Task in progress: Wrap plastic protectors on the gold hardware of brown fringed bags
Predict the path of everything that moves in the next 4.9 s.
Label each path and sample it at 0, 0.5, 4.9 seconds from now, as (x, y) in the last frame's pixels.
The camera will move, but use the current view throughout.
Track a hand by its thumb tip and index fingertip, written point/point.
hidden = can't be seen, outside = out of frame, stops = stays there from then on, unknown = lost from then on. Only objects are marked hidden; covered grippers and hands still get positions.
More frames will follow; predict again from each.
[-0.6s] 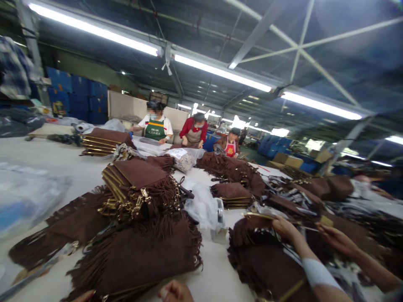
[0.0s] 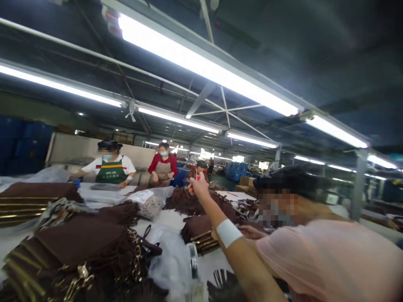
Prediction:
right hand: (190, 180)/(191, 179) (145, 296)/(143, 297) (162, 282)/(165, 298)

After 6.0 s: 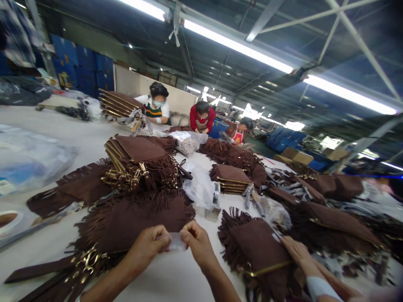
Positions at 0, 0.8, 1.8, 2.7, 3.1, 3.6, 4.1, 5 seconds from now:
small clear plastic sleeve: (176, 242) (131, 277) outside outside outside outside outside (96, 279)
brown zipper pull with gold hardware: hidden hidden (105, 268) (76, 288) (83, 287) (82, 288) (94, 280) (100, 268)
left hand: (172, 236)/(167, 244) (130, 263)/(129, 273) outside outside outside outside (90, 284)/(100, 287) (96, 267)/(100, 262)
right hand: (182, 231)/(185, 237) (142, 267)/(141, 287) (104, 269)/(107, 272) (84, 270)/(96, 266) (89, 270)/(99, 267) (87, 271)/(99, 273) (100, 268)/(103, 275) (108, 265)/(106, 271)

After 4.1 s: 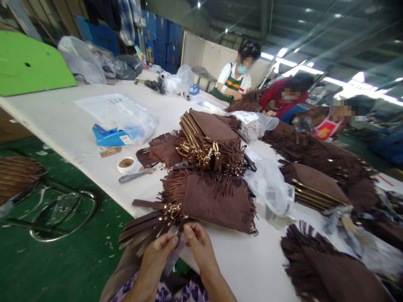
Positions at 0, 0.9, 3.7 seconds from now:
small clear plastic sleeve: (175, 250) (181, 233) (194, 236)
brown zipper pull with gold hardware: (180, 233) (183, 225) (195, 229)
left hand: (180, 236)/(182, 239) (183, 225)/(181, 220) unknown
right hand: (186, 228)/(186, 233) (188, 226)/(186, 229) (206, 230)/(198, 228)

